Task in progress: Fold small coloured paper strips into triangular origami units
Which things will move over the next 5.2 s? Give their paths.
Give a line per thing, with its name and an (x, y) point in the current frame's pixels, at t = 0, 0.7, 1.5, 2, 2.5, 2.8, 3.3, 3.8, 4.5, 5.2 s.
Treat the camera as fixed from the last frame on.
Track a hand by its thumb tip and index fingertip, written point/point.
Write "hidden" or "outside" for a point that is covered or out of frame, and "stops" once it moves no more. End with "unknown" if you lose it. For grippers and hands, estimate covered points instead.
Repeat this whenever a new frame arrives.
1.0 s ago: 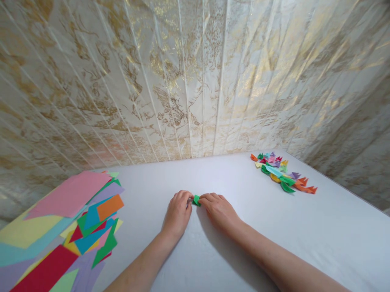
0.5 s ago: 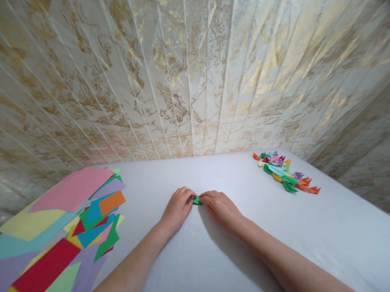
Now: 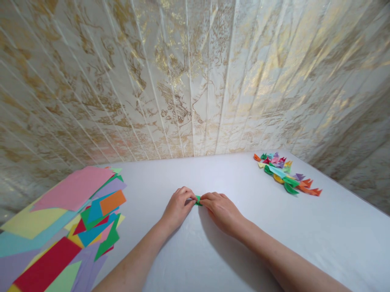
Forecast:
small folded green paper: (198, 200) (199, 200) (199, 201) (197, 200) (197, 201) (199, 201) (198, 200) (197, 200) (198, 199) (208, 201)
left hand: (195, 201)/(198, 203) (195, 199)/(196, 199) (195, 199)/(196, 200) (190, 198)/(196, 198) (195, 200)/(199, 200) (194, 198)/(195, 200) (194, 199)/(195, 199) (193, 198)/(195, 199) (195, 211)/(201, 203) (200, 217)/(210, 204)
right hand: (207, 206)/(196, 205) (208, 205)/(199, 208) (209, 206)/(198, 207) (209, 210)/(199, 208) (210, 209)/(199, 207) (210, 208)/(199, 207) (210, 210)/(197, 207) (210, 211)/(196, 206) (212, 205)/(198, 206) (212, 198)/(210, 201)

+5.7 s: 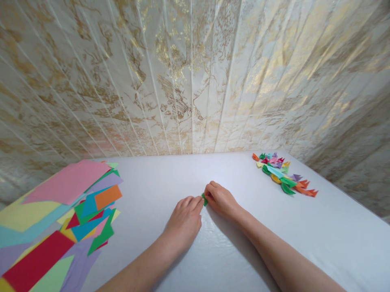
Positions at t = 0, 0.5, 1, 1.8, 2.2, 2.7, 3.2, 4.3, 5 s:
left hand: (198, 215)/(208, 203) (198, 215)/(208, 202) (193, 216)/(207, 205) (190, 218)/(208, 207) (192, 220)/(209, 209) (195, 215)/(208, 202) (199, 213)/(208, 204) (195, 212)/(206, 202) (200, 204)/(201, 200)
right hand: (208, 195)/(206, 198) (208, 194)/(206, 196) (207, 195)/(206, 196) (208, 195)/(206, 197) (208, 195)/(206, 196) (209, 193)/(205, 195) (212, 202)/(203, 203) (214, 191)/(206, 189) (206, 194)/(198, 191)

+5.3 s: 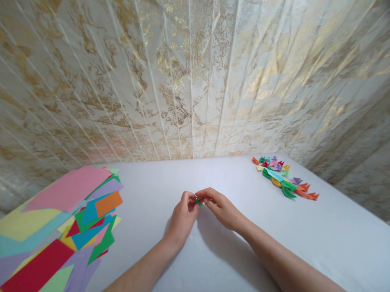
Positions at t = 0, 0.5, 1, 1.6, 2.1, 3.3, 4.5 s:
small folded green paper: (199, 202) (201, 199) (202, 208) (201, 209) (202, 211) (198, 210) (198, 209)
left hand: (197, 205)/(197, 201) (198, 200)/(194, 201) (201, 207)/(201, 204) (194, 207)/(197, 207) (197, 213)/(202, 213) (199, 236)/(201, 229) (201, 234)/(202, 222)
right hand: (205, 201)/(195, 197) (207, 197)/(202, 191) (207, 205)/(198, 197) (209, 206)/(203, 208) (211, 208)/(203, 210) (205, 206)/(203, 209) (204, 205)/(203, 208)

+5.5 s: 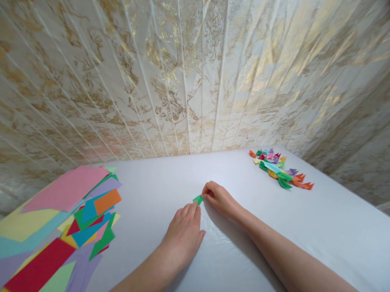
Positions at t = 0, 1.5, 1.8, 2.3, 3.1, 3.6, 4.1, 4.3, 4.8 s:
left hand: (200, 229)/(201, 207) (195, 216)/(202, 205) (190, 206)/(199, 198) (187, 203)/(196, 194) (191, 201)/(196, 198) (193, 201)/(196, 198) (188, 202)/(193, 198) (188, 202)/(195, 198) (194, 199)/(195, 200)
right hand: (208, 195)/(204, 197) (210, 202)/(195, 202) (210, 202)/(199, 206) (209, 200)/(199, 201) (207, 200)/(198, 204) (206, 199)/(199, 204) (203, 204)/(199, 200) (201, 202)/(199, 200) (208, 203)/(200, 203)

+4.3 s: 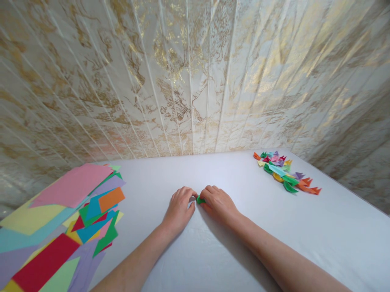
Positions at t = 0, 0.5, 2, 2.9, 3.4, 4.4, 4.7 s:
right hand: (203, 203)/(201, 201) (210, 204)/(203, 204) (209, 202)/(200, 206) stops

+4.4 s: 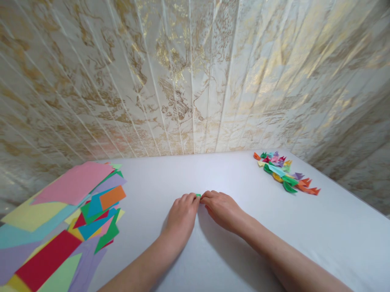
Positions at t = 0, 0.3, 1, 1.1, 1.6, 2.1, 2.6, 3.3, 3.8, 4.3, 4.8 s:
left hand: (195, 205)/(203, 203) (196, 204)/(202, 204) (187, 202)/(200, 201) (188, 203)/(199, 201) (189, 202)/(199, 201) (190, 202)/(198, 202) (190, 203)/(198, 201) (193, 203)/(199, 202) (192, 203)/(200, 202) (188, 200)/(198, 200) (190, 199)/(198, 197)
right hand: (209, 205)/(200, 205) (209, 205)/(200, 205) (209, 205)/(200, 206) (209, 205)/(202, 208) (210, 199)/(202, 204) (207, 199)/(201, 202) (208, 200)/(198, 202) (208, 207)/(199, 206) (210, 211)/(197, 207) (206, 205)/(198, 205) (204, 202)/(195, 199)

